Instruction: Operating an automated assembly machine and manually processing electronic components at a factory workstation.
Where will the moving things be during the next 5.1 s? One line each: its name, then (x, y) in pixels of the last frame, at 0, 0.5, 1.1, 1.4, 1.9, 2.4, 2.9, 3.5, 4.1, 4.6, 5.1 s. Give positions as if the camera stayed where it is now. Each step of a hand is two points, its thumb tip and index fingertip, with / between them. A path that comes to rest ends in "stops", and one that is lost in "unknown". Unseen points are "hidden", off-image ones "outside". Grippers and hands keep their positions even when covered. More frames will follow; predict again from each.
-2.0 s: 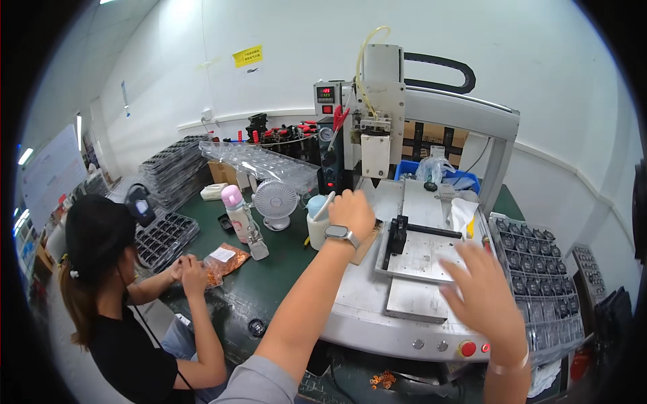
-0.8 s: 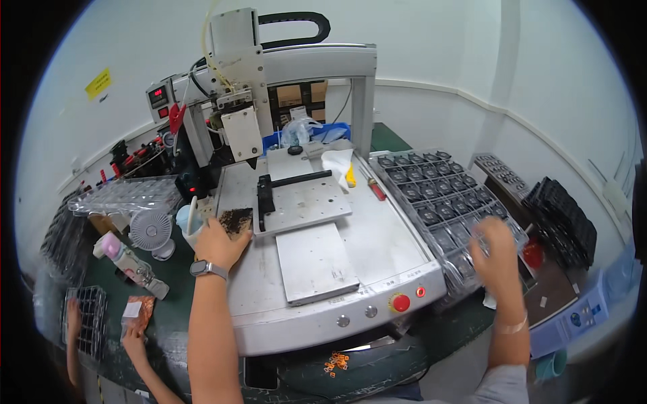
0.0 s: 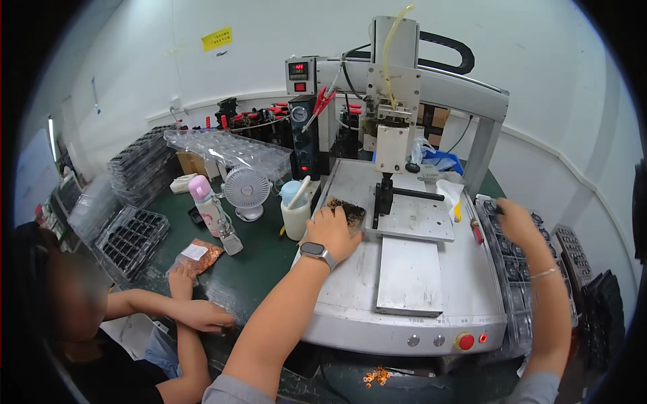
stained brown cardboard piece: (346, 215) (357, 213) (334, 234) (334, 234) (334, 234) (334, 234) (334, 234) (344, 222) (325, 187) (338, 210) (341, 211)
round black plastic part: (386, 195) (386, 195) (395, 210) (398, 192) (403, 206) hidden hidden (232, 327) stops
round black plastic part: (498, 208) (416, 199) (405, 230) (404, 234) (394, 205) (393, 217) (386, 219) (388, 213) stops
left hand: (357, 235)/(335, 213) (356, 228)/(342, 209) (387, 221)/(375, 220) (384, 203)/(378, 206) (393, 223)/(383, 220) (289, 263)/(279, 267) (281, 273)/(267, 274) (352, 238)/(321, 212) (343, 202)/(311, 197) (340, 226)/(316, 206) (352, 231)/(325, 213)
right hand: (502, 217)/(498, 204) (410, 211)/(418, 188) (397, 244)/(394, 216) (395, 248)/(392, 223) (385, 219)/(387, 194) (396, 223)/(392, 205) (393, 215)/(391, 206) (460, 364)/(463, 334) (448, 366)/(483, 340) (517, 342)/(529, 314) (566, 290)/(566, 288)

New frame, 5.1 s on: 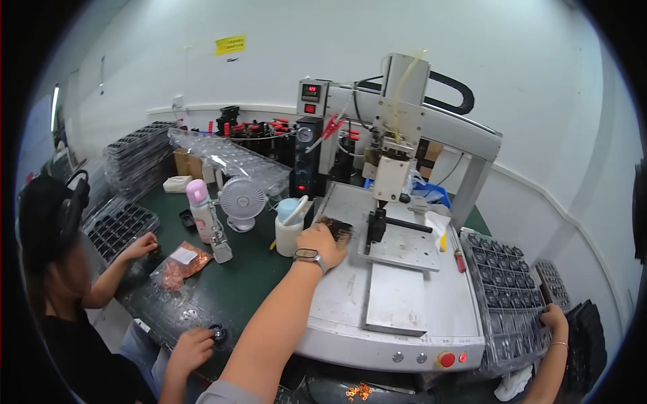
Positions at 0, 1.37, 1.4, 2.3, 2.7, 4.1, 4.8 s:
stained brown cardboard piece: (336, 230) (334, 231) (334, 231) (334, 231) (334, 231) (341, 227) (343, 215)
round black plastic part: (378, 223) (378, 223) (378, 223) (384, 243) (389, 240) (239, 321) (239, 321)
round black plastic part: hidden (411, 233) (411, 234) (393, 230) hidden (389, 224) (389, 224)
left hand: (342, 250)/(318, 230) (373, 245)/(361, 232) (374, 246)/(362, 234) (390, 250)/(386, 241) (391, 251)/(386, 245) (344, 225)/(323, 210) (349, 231)/(318, 208)
right hand: (545, 316)/(545, 313) (399, 244)/(408, 221) (398, 245)/(406, 222) (381, 243)/(383, 219) (378, 243)/(376, 223) (441, 386)/(464, 355) (454, 380)/(466, 363)

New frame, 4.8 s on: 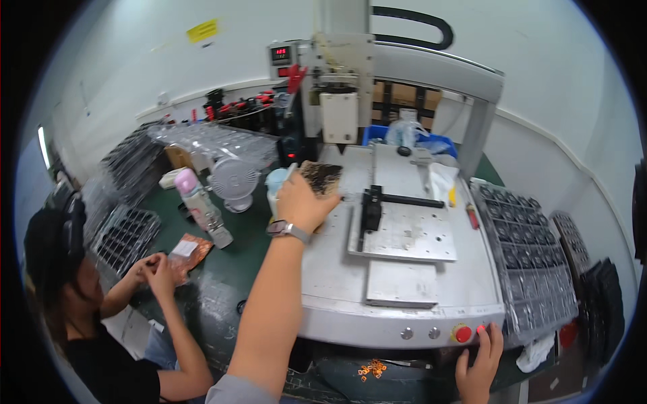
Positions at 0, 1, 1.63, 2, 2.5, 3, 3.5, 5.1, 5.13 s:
stained brown cardboard piece: (320, 182) (327, 202) (309, 209) (291, 215) stops
round black plastic part: (373, 207) (373, 207) (373, 207) (373, 207) (364, 206) (355, 183) (354, 180) (231, 306) (231, 306)
round black plastic part: hidden hidden (500, 249) (507, 225) (386, 202) (385, 183) hidden (377, 207) (377, 207)
left hand: (334, 197)/(297, 177) (339, 219)/(318, 198) (331, 196)/(331, 177) (353, 202)/(352, 192) (368, 208)/(359, 208) (358, 193)/(350, 193) (359, 191)/(350, 190) (363, 250)/(354, 225) (368, 239)/(358, 208)
right hand: (467, 353)/(479, 333) (507, 243)/(511, 234) (500, 265)/(505, 252) (509, 233)/(506, 226) (388, 216)/(375, 203) (378, 186)/(378, 176) (363, 201)/(369, 198) (435, 352)/(452, 322) (431, 351)/(447, 319)

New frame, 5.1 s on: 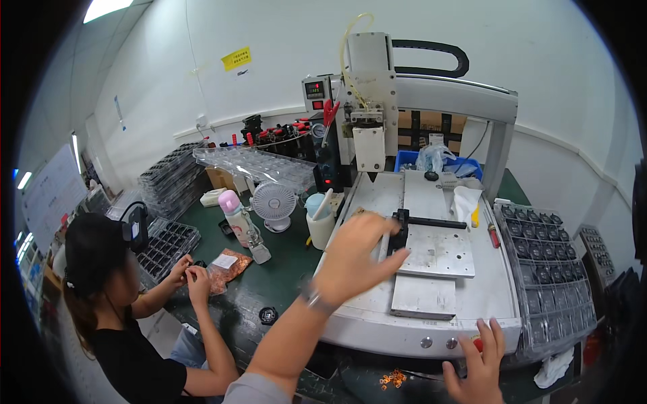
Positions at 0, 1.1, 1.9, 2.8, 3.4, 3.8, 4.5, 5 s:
stained brown cardboard piece: (326, 234) (326, 234) (326, 234) (354, 226) (353, 211) (355, 207) (340, 198) (355, 226)
round black plastic part: (401, 228) (385, 220) (378, 225) stops
left hand: (394, 257)/(385, 229) (410, 239)/(384, 195) (405, 242)/(385, 196) (369, 225)/(356, 206) (369, 226)/(331, 206) (372, 216)/(337, 211) (350, 204)/(331, 208) (369, 236)/(339, 224)
right hand: (448, 362)/(463, 331) (401, 208)/(397, 202) (389, 211)/(401, 212) (410, 374)/(422, 350) (404, 368)/(423, 348) (406, 369)/(425, 348) (482, 371)/(497, 345) (541, 274)/(545, 272)

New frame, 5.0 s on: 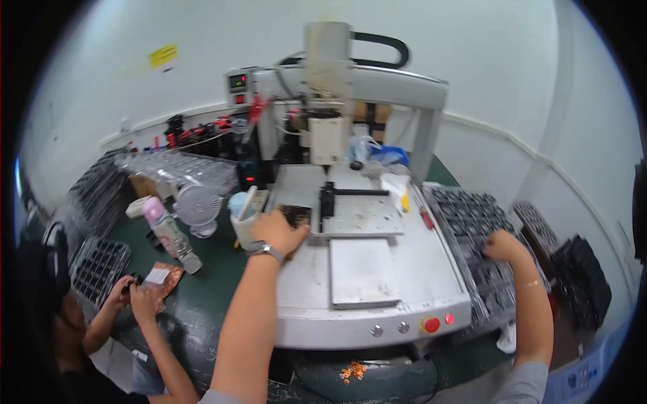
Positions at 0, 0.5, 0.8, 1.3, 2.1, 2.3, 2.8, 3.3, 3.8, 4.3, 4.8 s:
stained brown cardboard piece: (293, 218) (295, 215) (299, 217) (305, 212) (272, 231) stops
round black plastic part: (328, 199) (328, 199) (328, 199) (328, 199) (336, 206) (333, 191) (322, 191) (311, 193) (195, 270) (195, 310) (198, 337)
round black plastic part: hidden (439, 186) (376, 192) (370, 195) (351, 218) (349, 218) (331, 201) (326, 205) (331, 213) stops
left hand: (307, 229)/(275, 219) (306, 225)/(286, 209) (306, 228)/(289, 213) (306, 223)/(295, 209) (330, 216)/(324, 220) (327, 204)/(322, 206) (326, 208)/(319, 205) (319, 205)/(311, 204) (203, 274)/(197, 278) (215, 308)/(207, 308) (335, 212)/(331, 200)
right hand: (486, 251)/(490, 248) (448, 192)/(442, 179) (372, 201)/(380, 181) (360, 208)/(374, 185) (344, 242)/(339, 217) (344, 241)/(340, 218) (327, 214)/(327, 193) (329, 220)/(330, 201) (355, 227)/(358, 211) (442, 318)/(455, 295) (494, 250)/(500, 247)

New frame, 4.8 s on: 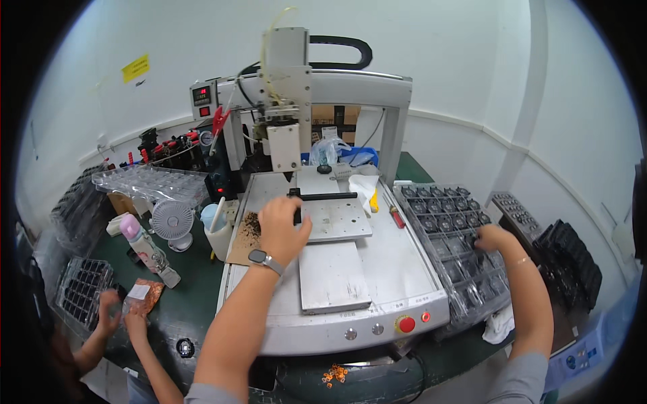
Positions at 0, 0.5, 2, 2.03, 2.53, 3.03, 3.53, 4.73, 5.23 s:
round black plastic part: (295, 202) (295, 202) (295, 202) (295, 202) (295, 202) (287, 221) (273, 194) (195, 347) (201, 350)
round black plastic part: hidden hidden (361, 233) (359, 232) (332, 217) (322, 230) (302, 211) (296, 220) (296, 220)
left hand: (307, 215)/(301, 204) (311, 223)/(305, 213) (286, 211)/(280, 203) (286, 211)/(279, 203) (296, 219)/(288, 216) (304, 213)/(299, 215) (294, 210)/(287, 205) (203, 349)/(197, 349) (301, 289)/(299, 271)
right hand: (476, 244)/(482, 240) (477, 229)/(482, 223) (366, 246)/(357, 226) (365, 246)/(357, 227) (334, 232)/(325, 212) (327, 243)/(313, 222) (304, 222)/(300, 199) (437, 315)/(448, 303) (440, 272)/(440, 269)

